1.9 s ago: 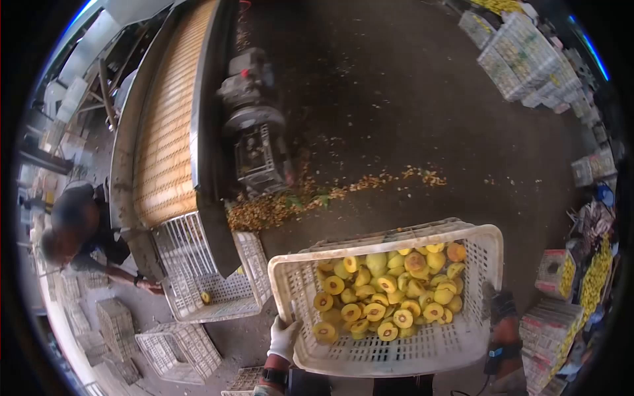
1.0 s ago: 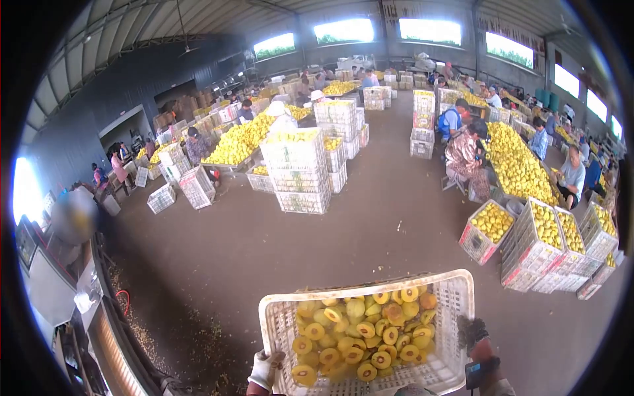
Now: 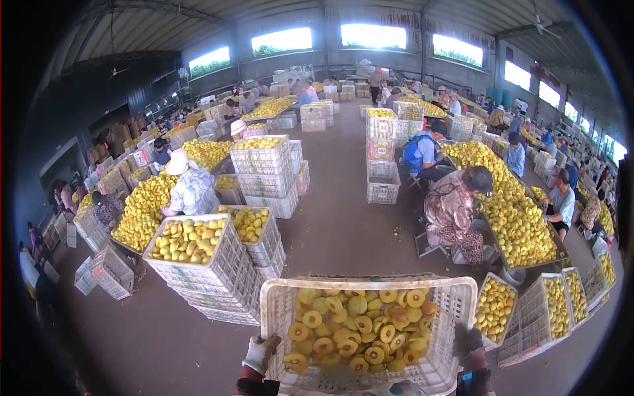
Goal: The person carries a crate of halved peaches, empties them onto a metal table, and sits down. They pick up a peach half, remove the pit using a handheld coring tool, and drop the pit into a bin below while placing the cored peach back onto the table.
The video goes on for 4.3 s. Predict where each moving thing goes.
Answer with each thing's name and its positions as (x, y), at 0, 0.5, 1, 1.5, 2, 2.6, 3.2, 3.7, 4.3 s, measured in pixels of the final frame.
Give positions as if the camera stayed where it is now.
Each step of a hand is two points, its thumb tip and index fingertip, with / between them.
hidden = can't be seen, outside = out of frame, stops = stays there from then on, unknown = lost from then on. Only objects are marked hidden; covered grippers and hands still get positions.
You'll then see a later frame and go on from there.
white plastic crate: (367, 337) (356, 205) (338, 151) (330, 131) (332, 120) (337, 110) (345, 104) (350, 99) (350, 96)
batch of yellow peach halves: (361, 331) (353, 203) (336, 150) (330, 130) (332, 119) (336, 109) (344, 104) (349, 99) (349, 96)
left hand: (280, 338)/(278, 338) (305, 214)/(303, 215) (302, 153)/(301, 154) (305, 136)/(304, 137) (312, 124)/(311, 124) (321, 111)/(320, 111) (331, 105)/(331, 106) (339, 101)/(339, 101) (340, 96)/(340, 97)
right hand: (460, 325)/(457, 332) (415, 201)/(418, 207) (381, 153)/(381, 155) (359, 128)/(360, 130) (355, 117)/(356, 119) (356, 109)/(356, 110) (361, 103)/(361, 104) (364, 98)/(363, 99) (364, 96)/(364, 96)

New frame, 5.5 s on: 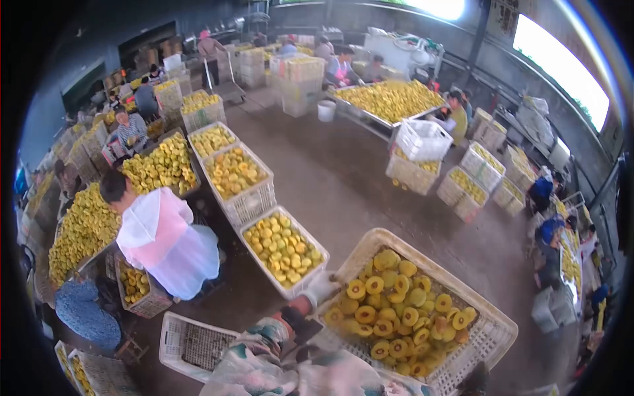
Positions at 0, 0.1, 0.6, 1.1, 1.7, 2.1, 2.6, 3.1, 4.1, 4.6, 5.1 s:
white plastic crate: (411, 315) (417, 285) (394, 174) (350, 119) (300, 84) (273, 76) (254, 69) (236, 66) (222, 59) stops
batch of yellow peach halves: (401, 313) (405, 282) (387, 175) (345, 119) (296, 84) (273, 76) (254, 68) (237, 66) (222, 59) stops
left hand: (342, 283)/(343, 279) (344, 266)/(342, 265) (340, 163)/(338, 166) (309, 120)/(307, 124) (270, 89)/(269, 92) (249, 83)/(248, 83) (233, 74)/(233, 75) (218, 72)/(218, 73) (208, 61)/(208, 62) unknown
right hand: (487, 362)/(482, 372) (494, 326)/(490, 335) (464, 196)/(460, 201) (411, 121)/(405, 124) (337, 81)/(337, 84) (302, 71)/(303, 72) (280, 64)/(280, 66) (256, 62)/(258, 63) (237, 58)/(238, 59) unknown

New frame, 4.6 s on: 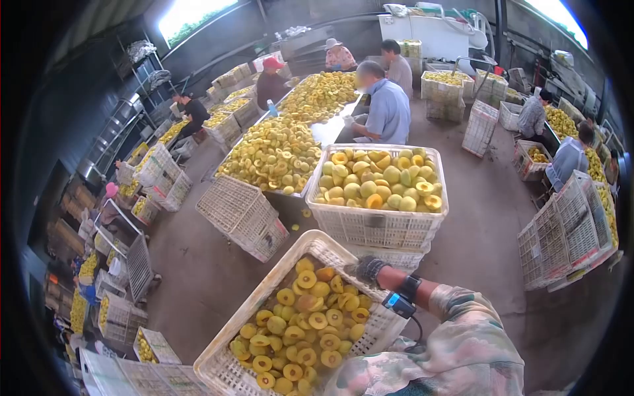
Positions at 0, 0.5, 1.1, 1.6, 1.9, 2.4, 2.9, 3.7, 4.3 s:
white plastic crate: (315, 335) (246, 281) (195, 225) (189, 197) (198, 209) (185, 181) (182, 159) (207, 142) (248, 126)
batch of yellow peach halves: (314, 339) (243, 286) (197, 226) (188, 201) (197, 214) (181, 188) (182, 158) (203, 143) (248, 127)

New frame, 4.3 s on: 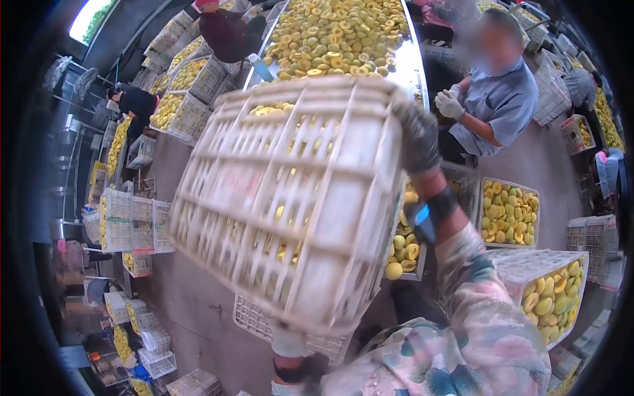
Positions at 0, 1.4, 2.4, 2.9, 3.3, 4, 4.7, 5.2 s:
white plastic crate: (287, 203) (362, 134) (294, 265) (351, 323) (436, 368) (436, 386) (445, 379) (441, 379)
batch of yellow peach halves: (287, 208) (328, 151) stops
left hand: (289, 316)/(273, 298) (277, 217)/(287, 201) (256, 356)/(265, 341) (280, 373)/(292, 361) (334, 387)/(347, 380) outside/(360, 389) (296, 393)/(296, 387) (268, 390)/(270, 387)

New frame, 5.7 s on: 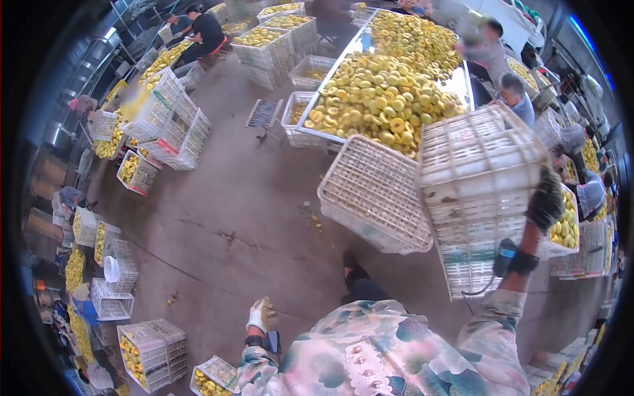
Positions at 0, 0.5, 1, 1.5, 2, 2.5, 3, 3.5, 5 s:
white plastic crate: (482, 193) (428, 173) (412, 161) (388, 162) stops
left hand: (267, 300)/(267, 298) (255, 275)/(253, 277) (230, 205)/(231, 211) (226, 177)/(226, 184) (238, 118)/(233, 127) (242, 107)/(240, 112) (237, 79)/(236, 83) (257, 62)/(259, 67) (288, 93)/(291, 93)
right hand: (535, 179)/(541, 172) (361, 176)/(367, 172) (334, 159)/(343, 151) (285, 165)/(298, 169) (282, 127)/(289, 134) (280, 144)/(282, 146) (265, 119)/(266, 118) (268, 96)/(271, 96) (304, 128)/(304, 133)

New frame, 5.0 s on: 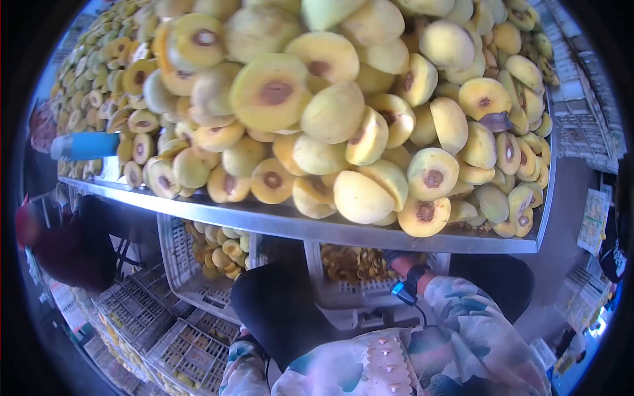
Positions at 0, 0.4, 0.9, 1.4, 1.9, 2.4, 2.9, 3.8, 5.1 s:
handheld coring tool: hidden hidden (409, 270) (438, 268) hidden (336, 363) (369, 382) (391, 326) (400, 370)
yellow peach half: (269, 92) (269, 92) (269, 92) (275, 124) (215, 338) (293, 376) (363, 371) (361, 292) hidden
brown peach pit: (274, 93) (274, 93) (274, 93) (230, 210) (207, 340) (289, 379) (355, 380) (392, 309) hidden
left hand: (264, 306)/(259, 298) (258, 287)/(251, 277) (203, 210)/(139, 165) (288, 127)/(251, 107) (163, 353)/(179, 334) outside/(269, 366) outside/(351, 366) (339, 303)/(356, 270) (264, 381)/(293, 347)
right hand: (385, 252)/(389, 247) (389, 232)/(390, 225) (402, 288)/(401, 266) (431, 286)/(439, 265) outside (368, 373)/(344, 362) (383, 381)/(366, 390) (400, 321)/(382, 336) (411, 378)/(397, 368)

